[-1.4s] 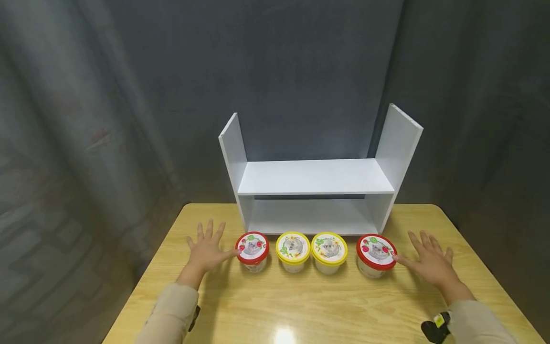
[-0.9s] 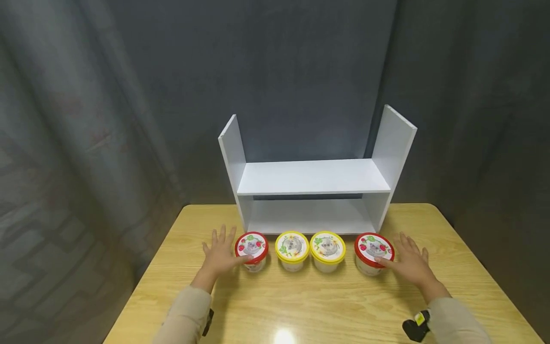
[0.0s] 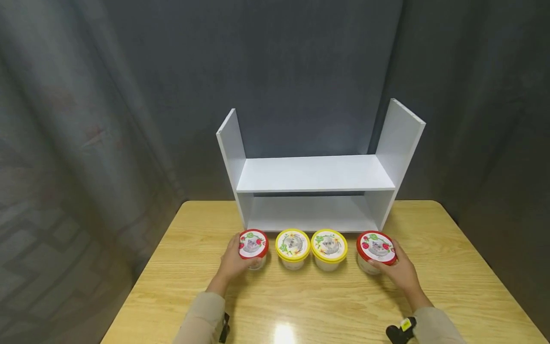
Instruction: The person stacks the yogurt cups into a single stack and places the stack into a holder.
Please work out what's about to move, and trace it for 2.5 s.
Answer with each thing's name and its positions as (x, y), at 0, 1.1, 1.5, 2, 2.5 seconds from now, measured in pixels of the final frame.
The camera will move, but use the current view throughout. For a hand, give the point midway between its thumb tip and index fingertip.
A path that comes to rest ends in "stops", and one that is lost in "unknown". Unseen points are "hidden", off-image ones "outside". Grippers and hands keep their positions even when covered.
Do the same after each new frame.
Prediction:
red-lidded yogurt cup: (253, 248) (263, 235) (284, 231) (314, 231) (342, 229)
left hand: (252, 247) (260, 233) (282, 228) (312, 227) (341, 224)

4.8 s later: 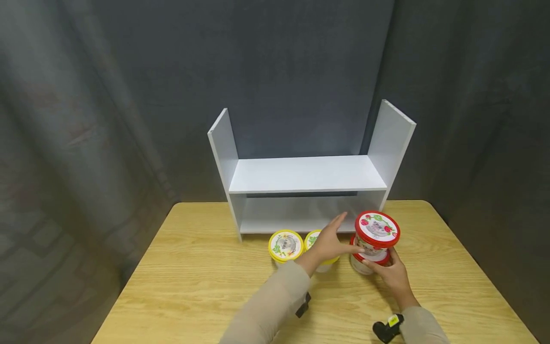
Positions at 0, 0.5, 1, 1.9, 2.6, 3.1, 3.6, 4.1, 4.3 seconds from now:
yellow-lidded yogurt cup: (286, 248) (286, 248) (286, 248) (288, 250) (285, 249) (290, 239) (299, 230) (324, 217) (337, 214)
left hand: (360, 232) (328, 235) (300, 239) (286, 248) (284, 247) (289, 237) (297, 227) (322, 211) (334, 208)

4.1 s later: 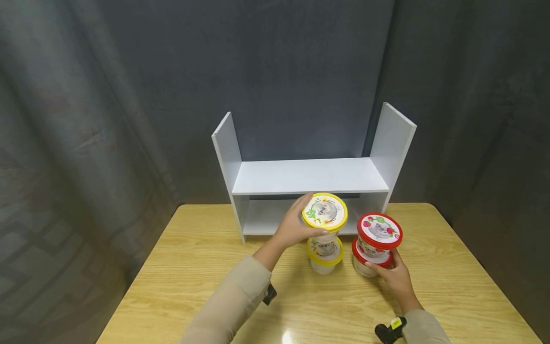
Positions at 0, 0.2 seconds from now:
yellow-lidded yogurt cup: (325, 217) (337, 214)
left hand: (324, 212) (336, 209)

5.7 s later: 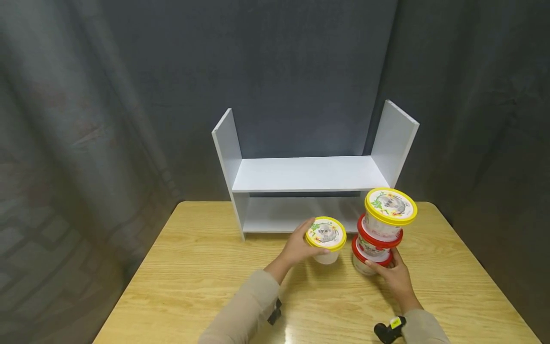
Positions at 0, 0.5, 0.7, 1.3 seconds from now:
yellow-lidded yogurt cup: (326, 239) (332, 224) (334, 220) (350, 192)
left hand: (326, 236) (331, 220) (333, 215) (348, 188)

